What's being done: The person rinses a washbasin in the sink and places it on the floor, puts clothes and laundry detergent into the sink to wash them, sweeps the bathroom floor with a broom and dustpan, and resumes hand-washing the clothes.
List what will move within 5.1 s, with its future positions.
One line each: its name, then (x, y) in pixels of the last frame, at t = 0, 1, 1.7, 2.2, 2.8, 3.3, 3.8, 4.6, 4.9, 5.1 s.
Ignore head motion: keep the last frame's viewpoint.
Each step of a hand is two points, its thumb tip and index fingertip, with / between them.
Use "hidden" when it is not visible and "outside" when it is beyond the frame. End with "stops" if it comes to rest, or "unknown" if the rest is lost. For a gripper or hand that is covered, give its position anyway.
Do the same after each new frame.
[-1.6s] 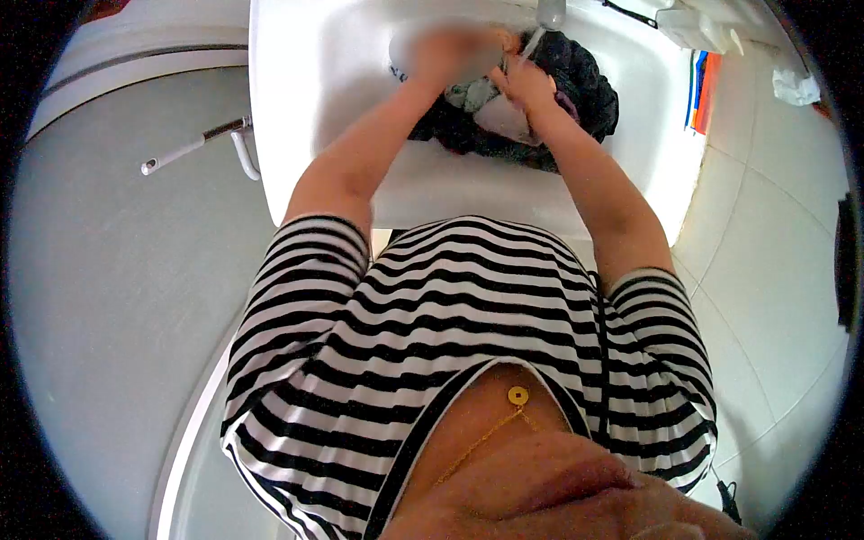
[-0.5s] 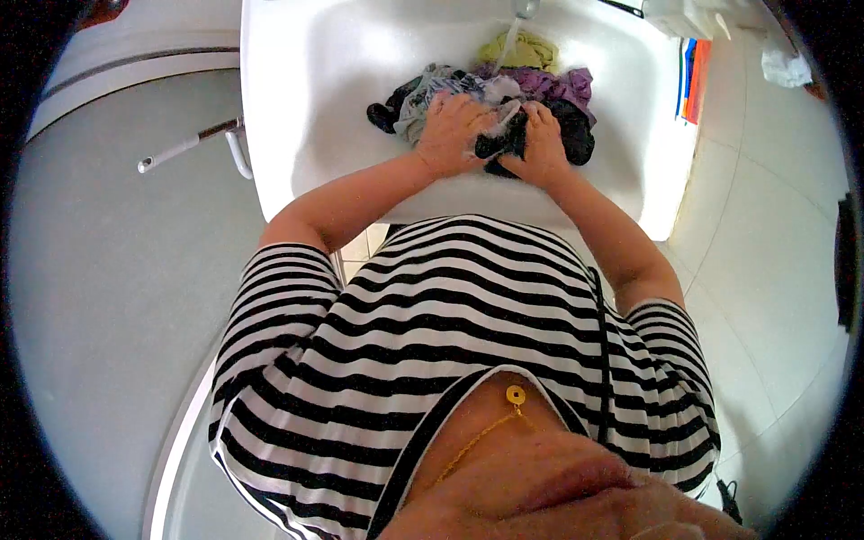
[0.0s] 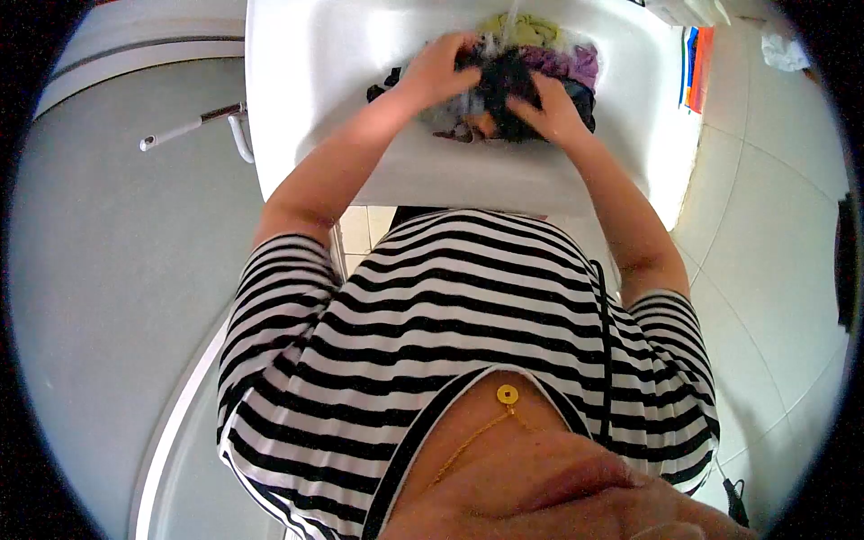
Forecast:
pile of wet clothes: (489, 84) (489, 91) (489, 84) (481, 89) (487, 86) (479, 96) (478, 73) (470, 97) (465, 76) (472, 84)
left hand: (474, 69)/(473, 33) (465, 115)/(465, 86) (487, 37)/(480, 17) (477, 98)/(467, 67) (424, 29)/(412, 22) (471, 97)/(467, 61) (468, 44)/(460, 30) (457, 122)/(459, 95) (455, 58)/(453, 39) (435, 30)/(419, 13)
right hand: (511, 101)/(522, 70) (501, 96)/(499, 74) (531, 14)/(526, 22) (485, 108)/(477, 76) (543, 30)/(547, 28) (491, 119)/(493, 91) (489, 60)/(492, 44) (482, 151)/(487, 120) (465, 68)/(475, 48) (494, 48)/(503, 47)

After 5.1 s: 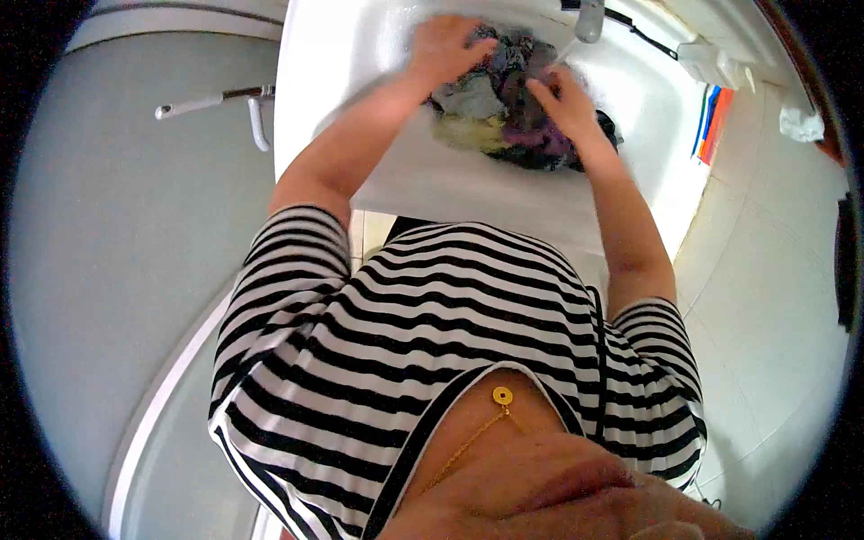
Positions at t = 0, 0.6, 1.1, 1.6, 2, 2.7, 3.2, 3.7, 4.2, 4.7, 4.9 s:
pile of wet clothes: (510, 100) (527, 127) (522, 94) (519, 103) (519, 110) (510, 111) (508, 112) (500, 104) (501, 119) (501, 101) (496, 106)
left hand: (487, 40)/(474, 20) (522, 128)/(536, 81) (507, 92)/(514, 66) (481, 91)/(484, 58) (529, 112)/(541, 67) (536, 91)/(521, 79) (518, 95)/(528, 66) (515, 67)/(488, 40) (502, 122)/(501, 95) (476, 70)/(461, 28) (486, 63)/(458, 36)
right hand: (541, 71)/(546, 71) (541, 140)/(548, 105) (529, 86)/(543, 61) (569, 129)/(603, 94) (565, 89)/(546, 88) (568, 107)/(567, 100) (533, 87)/(536, 73) (576, 67)/(573, 67) (523, 121)/(523, 105) (587, 82)/(590, 71) (550, 60)/(553, 54)

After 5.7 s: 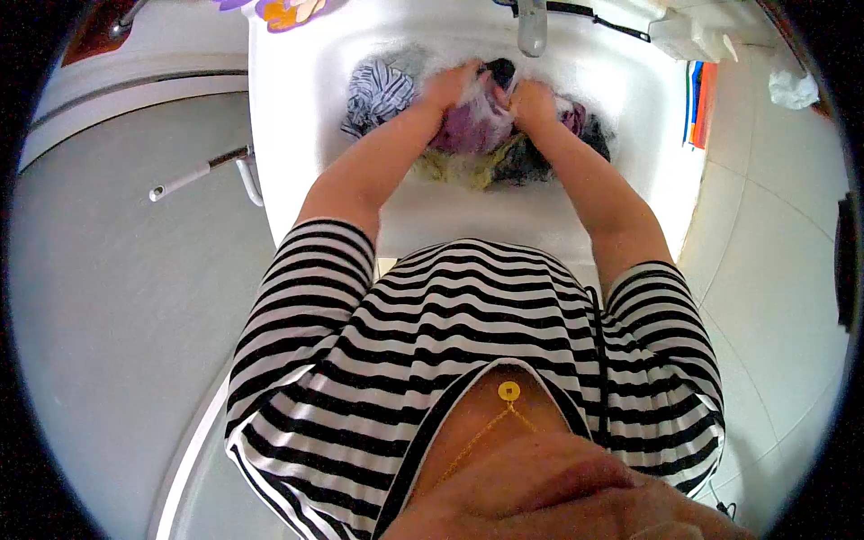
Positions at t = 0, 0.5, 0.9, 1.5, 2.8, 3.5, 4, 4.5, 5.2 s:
left hand: (483, 80)/(475, 61) (542, 62)/(538, 59) (547, 87)/(533, 67) (488, 69)/(476, 47) (474, 527)/outside (464, 524)/(466, 525) (427, 317)/(415, 300) (444, 391)/(434, 386) unknown
right hand: (495, 91)/(515, 72) (548, 53)/(532, 43) (517, 29)/(487, 27) outside (692, 466)/(698, 445) (570, 522)/(574, 507) (509, 219)/(510, 188) (354, 185)/(331, 175) (419, 251)/(417, 239)

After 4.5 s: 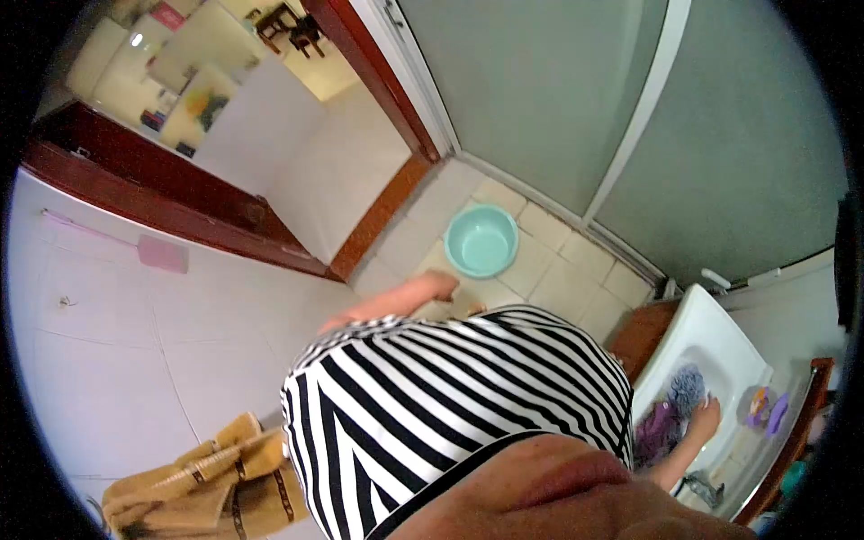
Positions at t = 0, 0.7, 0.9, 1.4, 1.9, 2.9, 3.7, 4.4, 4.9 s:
long-handled broom: (695, 283) (695, 283) (695, 283) (695, 283) (695, 283) (695, 283) (723, 272) (680, 259) (645, 244)
long-handled gray dustpan: (670, 290) (670, 290) (670, 290) (670, 290) (670, 290) (670, 290) (681, 290) (613, 255) (554, 264)
right hand: (705, 407)/(715, 397) (635, 398)/(640, 398) (629, 398)/(635, 401) (631, 396)/(633, 405) (636, 399)/(638, 406) (628, 415)/(632, 417) (736, 244)/(735, 253) (706, 247)/(709, 250) (677, 219)/(674, 225)

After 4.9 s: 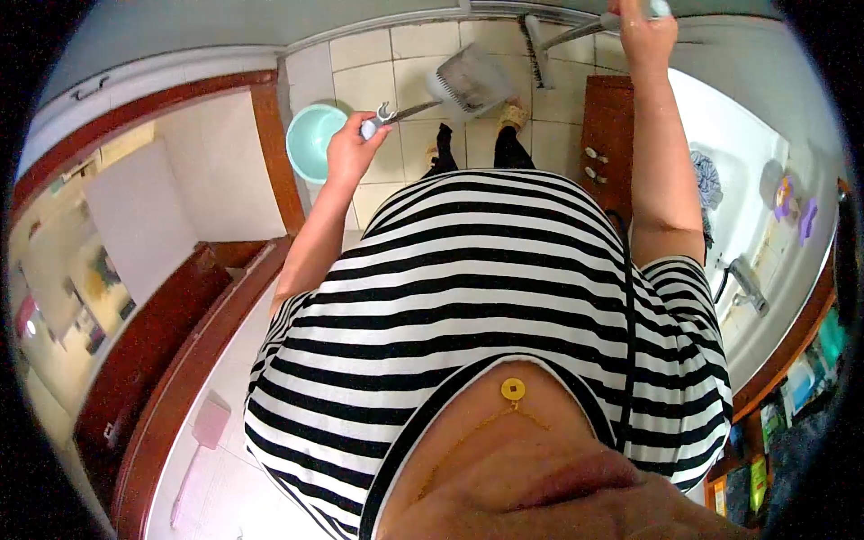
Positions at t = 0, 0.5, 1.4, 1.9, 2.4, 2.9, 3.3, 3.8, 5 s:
long-handled broom: (583, 31) (504, 124) (424, 93) (422, 91) (542, 115) (513, 132) (552, 138) (526, 132) (572, 89)
long-handled gray dustpan: (467, 84) (386, 132) (386, 134) (386, 145) (380, 126) (380, 109) (437, 70) (468, 56) (472, 31)
left hand: (389, 124)/(372, 114) (320, 191)/(308, 186) (314, 216)/(304, 213) (312, 229)/(302, 226) (300, 212)/(291, 209) (295, 183)/(284, 181) (325, 117)/(314, 113) (363, 53)/(356, 42) (413, 21)/(408, 10)
right hand: outside (503, 154)/(502, 138) (470, 129)/(460, 111) (453, 115)/(443, 108) (563, 162)/(567, 150) (543, 175)/(542, 163) (554, 220)/(561, 208) (516, 170)/(524, 166) (543, 97)/(545, 101)

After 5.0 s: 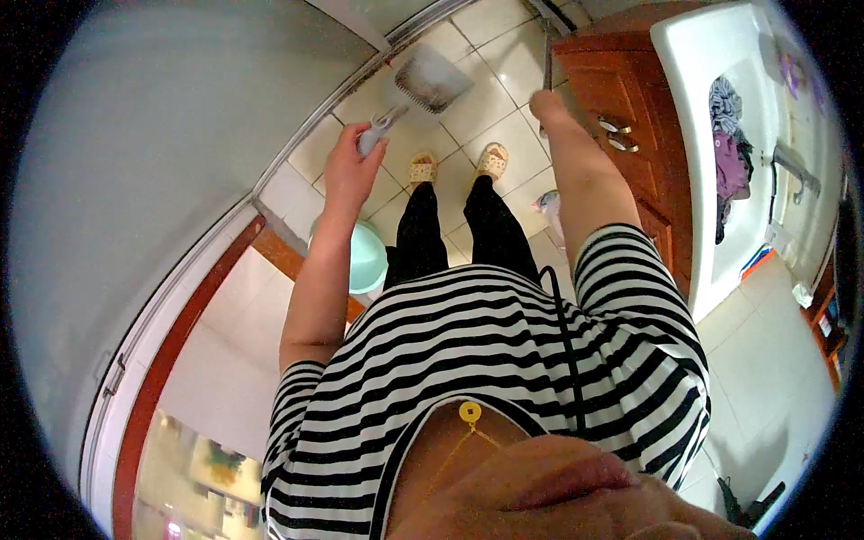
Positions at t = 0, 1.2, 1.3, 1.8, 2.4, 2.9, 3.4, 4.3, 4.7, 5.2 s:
long-handled broom: (548, 67) (566, 119) (556, 122) (492, 182) (486, 171) (480, 189) (474, 186) (484, 164) (485, 145) (497, 135)
long-handled gray dustpan: (429, 81) (411, 115) (416, 122) (404, 134) (379, 144) (372, 140) (404, 116) (408, 119) (432, 104) (435, 99)
left hand: (386, 138)/(367, 125) (371, 150)/(351, 136) (372, 154)/(351, 139) (356, 166)/(340, 151) (339, 185)/(321, 173) (358, 181)/(341, 164) (409, 137)/(393, 119) (446, 155)/(432, 133) (478, 153)/(489, 114) (492, 141)/(505, 109)
right hand: (538, 102)/(541, 104) (573, 171)/(579, 149) (556, 171)/(555, 159) (559, 243)/(552, 210) (520, 214)/(515, 192) (542, 258)/(542, 226) (539, 254)/(539, 220) (522, 181)/(528, 186) (491, 145)/(500, 150) (509, 130)/(513, 135)

